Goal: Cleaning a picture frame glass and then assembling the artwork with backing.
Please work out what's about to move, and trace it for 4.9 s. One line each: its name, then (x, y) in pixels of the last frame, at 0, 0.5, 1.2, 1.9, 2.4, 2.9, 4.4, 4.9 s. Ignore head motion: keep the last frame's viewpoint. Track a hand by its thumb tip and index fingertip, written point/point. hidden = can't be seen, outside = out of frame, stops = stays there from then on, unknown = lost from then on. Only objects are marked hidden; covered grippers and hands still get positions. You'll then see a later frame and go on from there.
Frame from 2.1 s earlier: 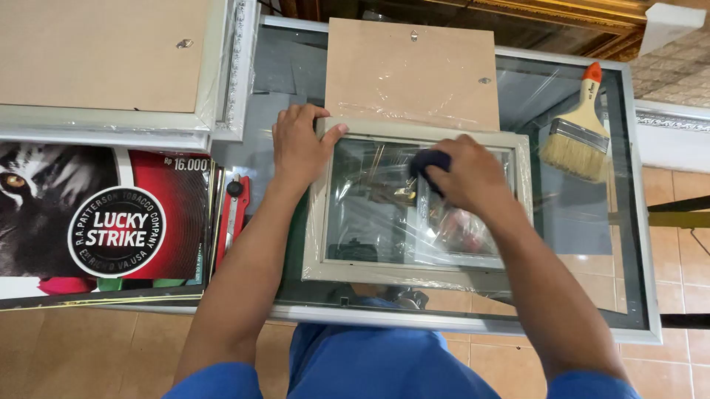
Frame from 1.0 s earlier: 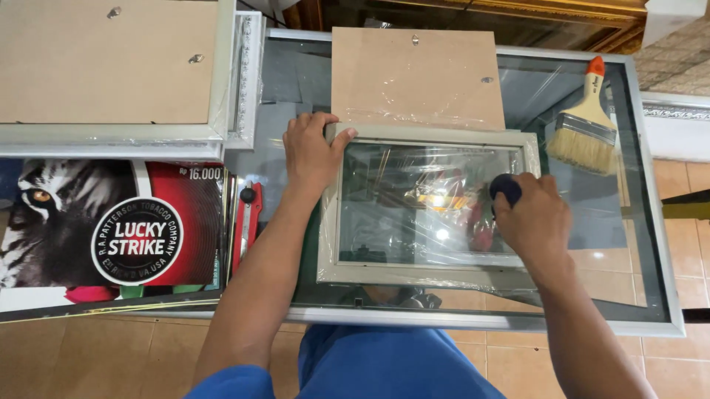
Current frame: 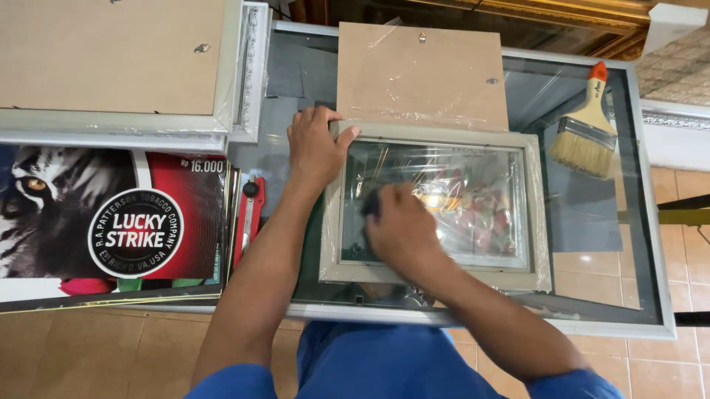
dark navy cloth: (373, 204) (518, 238) (355, 167) (505, 206) (388, 233) (520, 220) (507, 177) (346, 146)
left hand: (358, 130)/(338, 121) (355, 133)/(338, 123) (341, 128)/(337, 124) (345, 129)/(336, 123) (346, 127)/(336, 122) (348, 129)/(339, 123) (342, 125)/(335, 120) (336, 121)/(334, 121)
right hand: (372, 217)/(386, 201) (510, 246)/(526, 229) (360, 177)/(356, 160) (510, 220)/(500, 199) (407, 252)/(385, 236) (511, 229)/(527, 210) (505, 181)/(522, 173) (354, 159)/(354, 140)

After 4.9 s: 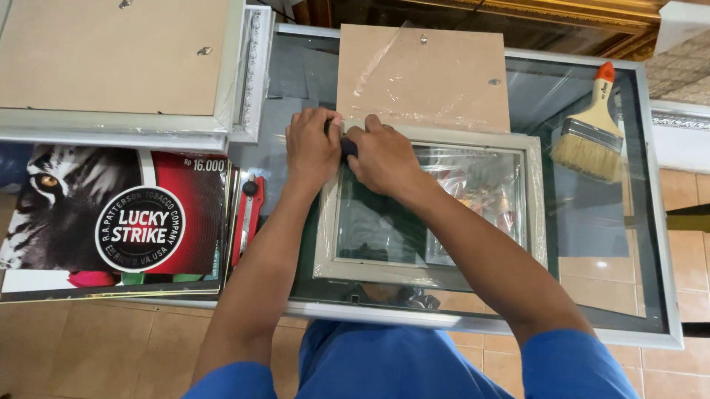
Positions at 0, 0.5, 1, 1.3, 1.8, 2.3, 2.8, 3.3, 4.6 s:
dark navy cloth: (348, 146) (514, 230) (386, 181) (499, 176) (435, 164) (516, 255) (343, 238) (486, 231) (355, 228)
left hand: (339, 122)/(337, 121) (344, 125)/(338, 122) (346, 125)/(341, 121) (346, 125)/(339, 121) (345, 126)/(339, 121) (349, 126)/(335, 118) (356, 127)/(339, 120) (357, 128)/(339, 122) (339, 119)/(341, 117)
right hand: (356, 160)/(356, 141) (508, 233)/(518, 217) (383, 191)/(395, 173) (494, 184)/(513, 177) (435, 174)/(441, 158) (522, 263)/(509, 240) (358, 245)/(343, 230) (486, 241)/(479, 216) (360, 242)/(358, 221)

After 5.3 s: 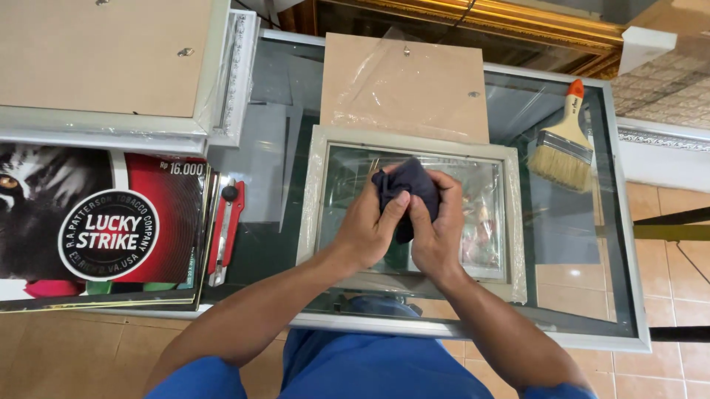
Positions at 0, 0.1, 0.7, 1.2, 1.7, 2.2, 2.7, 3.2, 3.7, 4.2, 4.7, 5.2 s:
dark navy cloth: (407, 191) (404, 187) (392, 185) (328, 144) (506, 169) (344, 168) (499, 186) (359, 183) (468, 205) (416, 208) (389, 244) (461, 259)
left hand: (403, 190)/(401, 162) (402, 196)/(375, 151) (390, 181)/(397, 153) (328, 150)/(313, 140) (511, 175)/(487, 164) (345, 179)/(324, 168) (504, 192)/(479, 184) (362, 198)/(341, 186) (471, 216)/(451, 204) (412, 223)/(397, 209) (376, 241)/(394, 236) (464, 245)/(468, 247)
right hand: (412, 195)/(427, 169) (417, 195)/(434, 168) (422, 222)/(410, 181) (504, 166)/(506, 148) (516, 162)/(502, 148) (508, 173)/(501, 155) (505, 171)/(498, 156) (511, 170)/(500, 155) (496, 169)/(497, 152) stops

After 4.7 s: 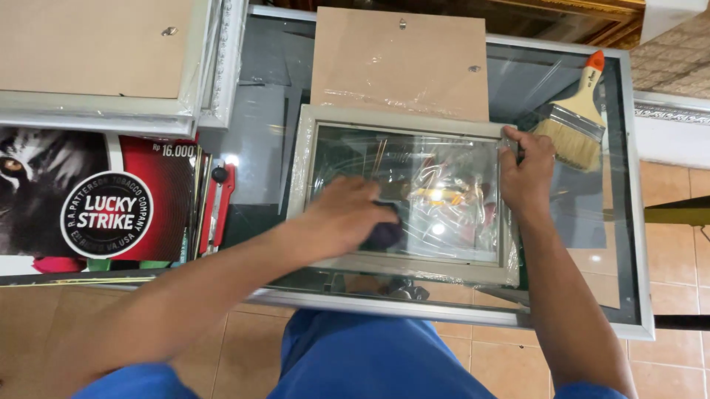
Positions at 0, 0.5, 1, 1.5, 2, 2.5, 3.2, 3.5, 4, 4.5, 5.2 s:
dark navy cloth: (384, 229) (460, 246) (336, 213) (493, 216) (361, 151) (453, 159) (499, 153) (373, 146) (490, 152) (344, 144) (406, 146)
left hand: (370, 226)/(390, 222) (464, 230)/(469, 233) (306, 216)/(340, 212) (482, 200)/(506, 210) (367, 165)/(342, 155) (455, 172)/(435, 160) (498, 160)/(481, 149) (368, 157)/(353, 140) (486, 161)/(473, 147) (342, 152)/(326, 137) (405, 158)/(390, 145)

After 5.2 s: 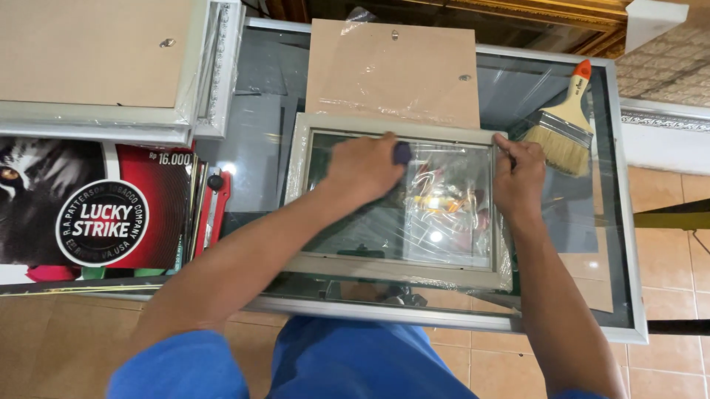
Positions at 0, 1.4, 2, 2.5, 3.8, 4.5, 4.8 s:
dark navy cloth: (401, 153) (488, 227) (478, 167) (425, 165) (443, 232) (443, 190) (311, 157)
left hand: (399, 165)/(384, 152) (477, 226)/(472, 219) (492, 160)/(478, 148) (309, 123)/(308, 116) (309, 125)/(310, 122) (310, 120)/(310, 118) (310, 117)/(312, 115)
right hand: (502, 156)/(496, 137) (530, 133)/(500, 128) (518, 154)/(517, 113) (445, 178)/(454, 149) (484, 257)/(469, 231) (478, 203)/(500, 185) (324, 177)/(340, 152)

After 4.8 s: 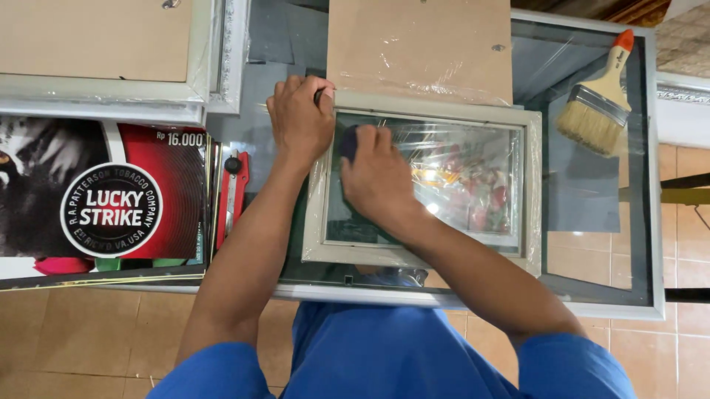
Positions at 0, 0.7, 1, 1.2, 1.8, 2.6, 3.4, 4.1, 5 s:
dark navy cloth: (349, 143) (349, 121) (520, 139) (619, 152) (632, 195) stops
wide paintbrush with orange-tipped handle: (602, 98) (602, 98) (602, 98) (602, 98) (596, 104) (502, 113) (532, 163) (547, 212) (476, 192)
left hand: (328, 93)/(329, 91) (335, 95)/(332, 94) (333, 94)/(330, 93) (326, 96)/(330, 94) (325, 96)/(328, 86) (325, 99)/(328, 92) (337, 104)/(329, 95) stops
right hand: (345, 162)/(363, 134) (348, 139)/(362, 114) (498, 151)/(521, 135) (583, 159)/(611, 141) (567, 100)/(627, 92) (476, 158)/(498, 108) (515, 210)/(536, 144) (531, 255)/(551, 200) (491, 203)/(480, 187)

